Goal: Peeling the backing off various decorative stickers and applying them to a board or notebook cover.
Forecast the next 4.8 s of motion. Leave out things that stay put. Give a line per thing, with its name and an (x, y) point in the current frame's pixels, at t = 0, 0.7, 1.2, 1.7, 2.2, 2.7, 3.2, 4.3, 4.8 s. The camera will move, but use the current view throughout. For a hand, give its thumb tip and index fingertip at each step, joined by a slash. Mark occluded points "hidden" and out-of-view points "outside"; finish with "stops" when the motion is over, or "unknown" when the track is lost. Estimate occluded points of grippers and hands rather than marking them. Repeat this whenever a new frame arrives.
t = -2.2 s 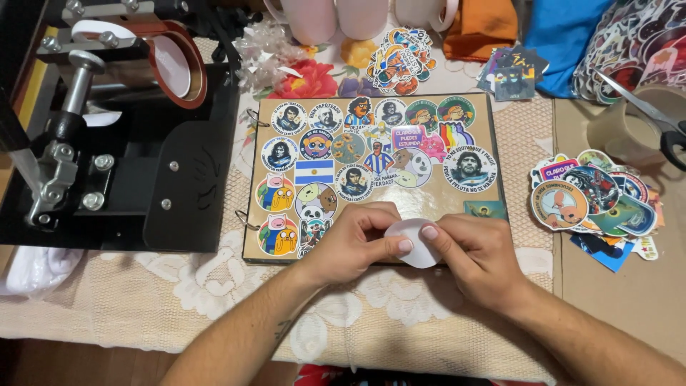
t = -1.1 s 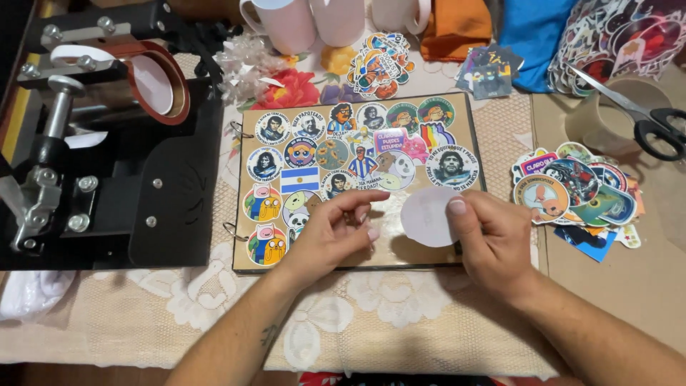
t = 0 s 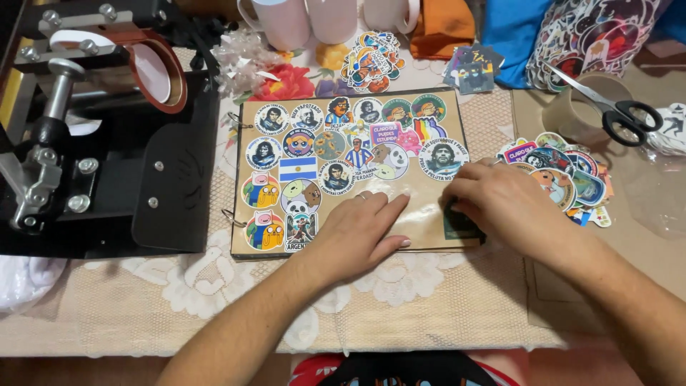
dark green rectangular sticker with a figure: (459, 220) (450, 239) (400, 196) (408, 216) (403, 216) (401, 217) (399, 212) (404, 200) (414, 207)
left hand: (408, 240)/(405, 199) (400, 219)/(404, 217) (389, 202)/(389, 208) (396, 215)/(391, 227) (391, 209)/(387, 226) (389, 210)/(386, 225) (386, 209)/(384, 223) (393, 221)/(392, 222) (346, 174)/(352, 166)
right hand: (455, 208)/(445, 197) (467, 225)/(472, 233) (416, 208)/(408, 211) (397, 224)/(403, 226) (405, 222)/(398, 230) (405, 225)/(398, 227) (406, 223)/(402, 215) (406, 230)/(419, 200) (428, 257)/(424, 203)

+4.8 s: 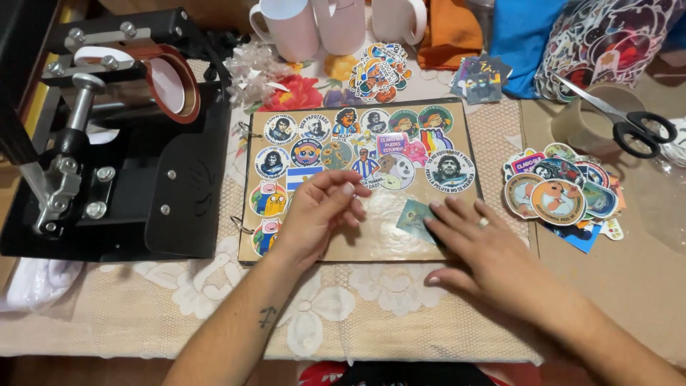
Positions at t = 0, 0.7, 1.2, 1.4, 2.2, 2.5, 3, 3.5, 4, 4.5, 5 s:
dark green rectangular sticker with a figure: (420, 222) (555, 193) stops
Argentina die-cut sticker: (305, 242) (305, 242) (305, 242) (305, 242) (305, 242) (305, 242) (306, 246) (354, 230) (382, 217) (375, 220) (380, 232)
left hand: (353, 189)/(359, 180) (277, 146)/(288, 172) (275, 146)/(290, 164) (268, 145)/(286, 162) (267, 145)/(285, 162) (269, 144)/(286, 162) (273, 146)/(289, 163) (322, 173)/(334, 192) (363, 210)/(368, 211) (385, 231)/(375, 227) (383, 229)/(375, 238)
right hand: (434, 273)/(431, 218) (405, 249)/(404, 217) (305, 261)/(288, 212) (309, 260)/(297, 216) (302, 242)/(297, 230) (303, 235)/(298, 232) (305, 238)/(301, 236) (369, 240)/(370, 249) (417, 201)/(407, 199) (386, 227)/(400, 244) (387, 234)/(409, 251)

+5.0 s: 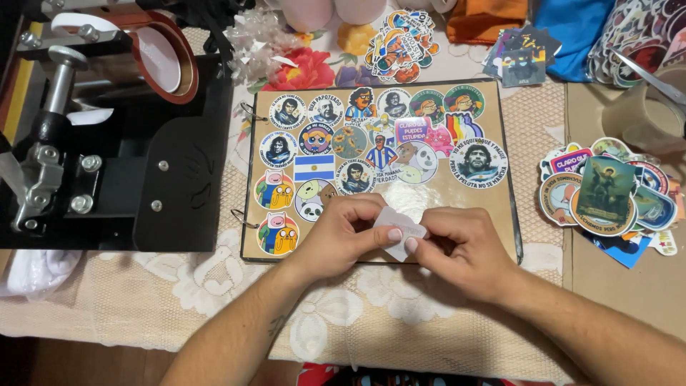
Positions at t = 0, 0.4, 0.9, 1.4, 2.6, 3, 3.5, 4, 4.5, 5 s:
Argentina die-cut sticker: (399, 233) (404, 239) (400, 238) (413, 238) (584, 163) (609, 168) stops
left hand: (402, 232)/(392, 239) (397, 235)/(402, 240) (405, 246)/(395, 239) (397, 230)/(400, 237) (325, 165)/(341, 150) (260, 178)/(271, 171) (265, 260)/(256, 220) (280, 265)/(267, 228) (272, 269)/(277, 252) (272, 252)/(274, 236)
right hand: (407, 238)/(432, 257) (411, 246)/(440, 264) (406, 243)/(437, 261) (419, 246)/(451, 265) (603, 183)/(604, 185) (483, 212)/(472, 195) (280, 248)/(258, 212) (298, 269)/(282, 220) (316, 268)/(306, 241) (314, 277)/(302, 248)

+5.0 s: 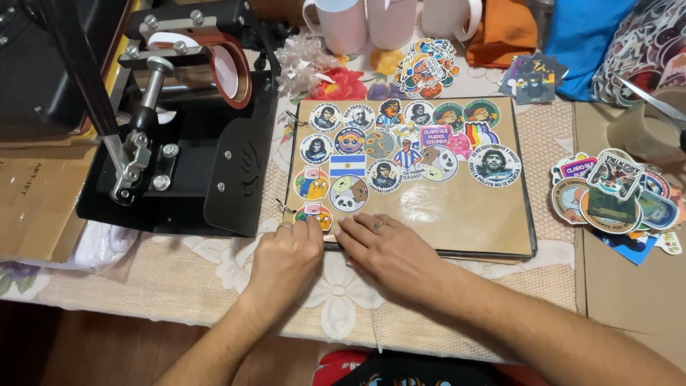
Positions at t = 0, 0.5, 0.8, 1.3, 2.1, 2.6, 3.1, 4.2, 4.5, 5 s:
Finn and Jake cartoon sticker: (314, 217) (315, 207) (313, 204) (290, 198) (434, 218) (431, 209) (437, 209) (431, 209) (421, 212) (435, 207)
left hand: (308, 239)/(310, 224) (310, 212)/(301, 230) (303, 209)/(298, 228) (286, 210)/(288, 216) (430, 191)/(425, 204) (437, 213)/(426, 221) (432, 213)/(434, 224) (430, 214)/(427, 221) (430, 222)/(416, 222) (408, 200)/(422, 203)
right hand: (347, 259)/(336, 234) (346, 261)/(336, 232) (346, 261)/(336, 233) (346, 260)/(341, 235) (440, 204)/(436, 214) (446, 205)/(438, 210) (449, 201)/(443, 213) (448, 204)/(440, 211) (441, 209)/(431, 212) (454, 202)/(447, 209)

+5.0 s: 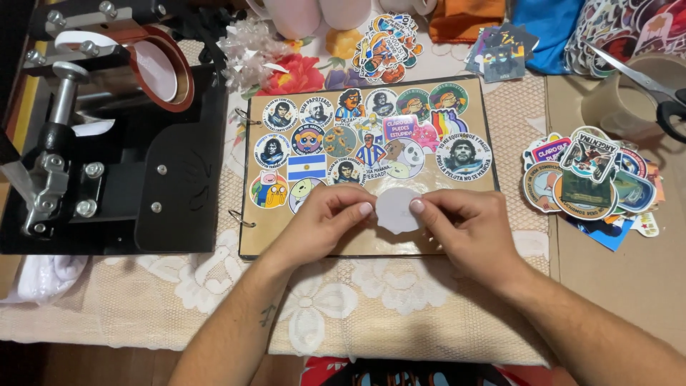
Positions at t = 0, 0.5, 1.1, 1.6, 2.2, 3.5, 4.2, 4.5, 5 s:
Finn and Jake cartoon sticker: (398, 209) (590, 161) (577, 175) stops
round three bears sticker: (304, 196) (304, 196) (304, 196) (304, 196) (304, 198) (381, 219) (389, 204) (382, 214) (386, 215)
left hand: (369, 204)/(384, 204) (329, 177)/(346, 178) (216, 142)/(236, 163) (207, 143)/(243, 166) (209, 145)/(244, 162) (340, 181)/(357, 164) (396, 231)/(395, 233) (390, 230)/(373, 218) (386, 216)/(375, 219)
right hand: (417, 203)/(411, 211) (595, 171)/(592, 168) (300, 235)/(297, 191) (297, 217)/(298, 181) (304, 187)/(300, 175) (409, 242)/(397, 241) (399, 213)/(398, 199) (391, 220)/(389, 213) (404, 217)/(398, 219)

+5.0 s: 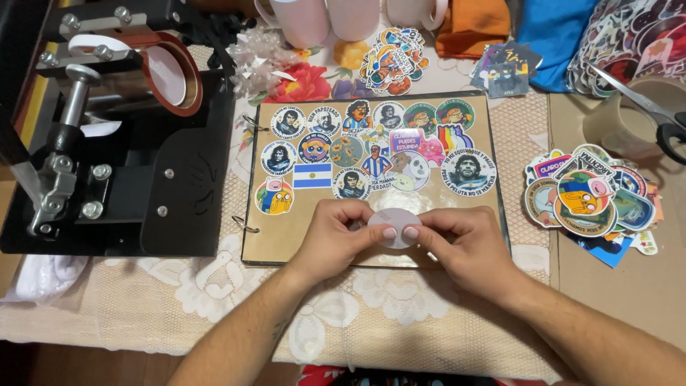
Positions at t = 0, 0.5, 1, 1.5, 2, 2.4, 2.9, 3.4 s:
round three bears sticker: (394, 228) (401, 229) (411, 225) (413, 220) (590, 187) (596, 189) stops
large round Maradona portrait sticker: (468, 172) (468, 172) (468, 172) (468, 172) (468, 172) (468, 172) (461, 162) (453, 180)
left hand: (395, 230)/(383, 231) (394, 226)/(390, 234) (385, 224)/(397, 223) (381, 214)/(383, 215) (373, 213)/(394, 210) (401, 243)/(417, 228) (405, 245)/(419, 233) (382, 219)/(405, 212)
right hand: (413, 231)/(407, 233) (417, 230)/(411, 232) (424, 225)/(419, 228) (427, 218)/(422, 222) (580, 210)/(592, 188) (448, 210)/(460, 156) (470, 169)/(476, 166) (483, 160)/(469, 176)

